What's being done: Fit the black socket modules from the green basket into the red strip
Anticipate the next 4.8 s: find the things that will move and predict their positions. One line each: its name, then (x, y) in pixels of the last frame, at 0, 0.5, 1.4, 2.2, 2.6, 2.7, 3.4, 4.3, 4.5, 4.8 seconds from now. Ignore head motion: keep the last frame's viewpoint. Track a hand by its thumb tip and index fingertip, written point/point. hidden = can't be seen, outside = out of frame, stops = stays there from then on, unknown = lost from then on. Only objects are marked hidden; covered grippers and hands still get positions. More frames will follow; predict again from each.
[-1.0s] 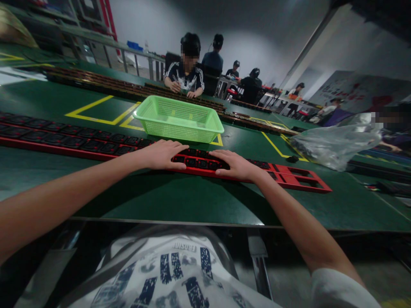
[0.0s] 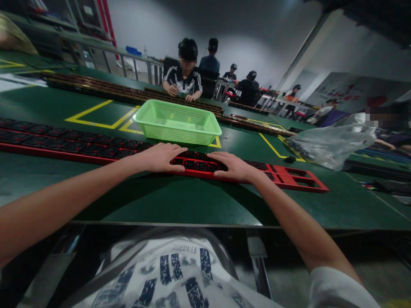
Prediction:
right hand: (211, 174)/(205, 156) (208, 171)/(204, 155) (197, 166)/(194, 152) stops

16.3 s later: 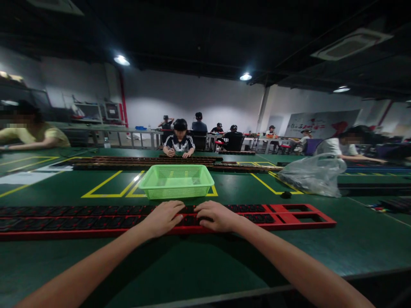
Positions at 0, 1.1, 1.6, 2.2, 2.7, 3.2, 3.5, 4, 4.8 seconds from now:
long red strip with black socket modules: (179, 220) (178, 212) (173, 215) (172, 216) (168, 217) (173, 219) (169, 219) stops
left hand: (182, 215)/(186, 208) (178, 210)/(182, 206) (177, 211)/(178, 206) (180, 222)/(179, 214) (175, 216)/(179, 209) (175, 218)/(177, 209) (175, 217)/(179, 209) (171, 214)/(176, 208) (166, 218)/(169, 210)
right hand: (199, 224)/(195, 222) (199, 218)/(195, 218) (201, 218)/(196, 217) (200, 221)/(196, 220) (198, 221)/(197, 221) (196, 218)/(192, 213) (184, 218)/(184, 210) (186, 218)/(184, 209) (188, 222)/(184, 211)

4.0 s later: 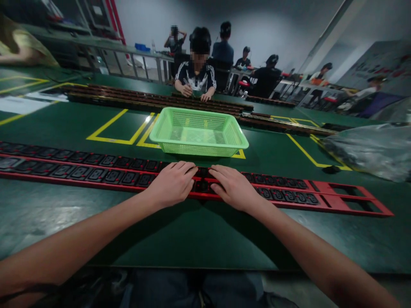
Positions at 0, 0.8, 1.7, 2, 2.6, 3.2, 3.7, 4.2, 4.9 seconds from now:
left hand: (194, 178)/(198, 170) (188, 180)/(190, 170) (190, 186)/(197, 174) (190, 183)/(197, 174) (190, 180)/(197, 172) (188, 178)/(188, 172) (189, 176)/(189, 173) (192, 178)/(196, 168) (165, 192)/(175, 162)
right hand: (211, 184)/(207, 171) (213, 189)/(208, 175) (210, 197)/(201, 185) (210, 197)/(201, 185) (210, 197)/(201, 185) (210, 198)/(201, 186) (210, 197)/(201, 185) (210, 197)/(201, 184) (209, 198)/(201, 176)

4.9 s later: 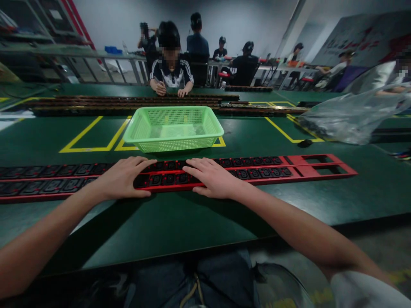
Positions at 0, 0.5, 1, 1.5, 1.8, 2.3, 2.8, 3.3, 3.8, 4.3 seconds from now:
left hand: (149, 190)/(155, 160) (159, 187)/(163, 158) (177, 182)/(175, 155) (175, 180)/(179, 164) (175, 179)/(176, 172) (174, 180)/(176, 172) (174, 180)/(176, 173) (175, 180)/(177, 172) (175, 178)/(178, 168) (175, 179)/(179, 169)
right hand: (192, 188)/(181, 168) (191, 179)/(184, 163) (193, 179)/(188, 167) (193, 185)/(184, 171) stops

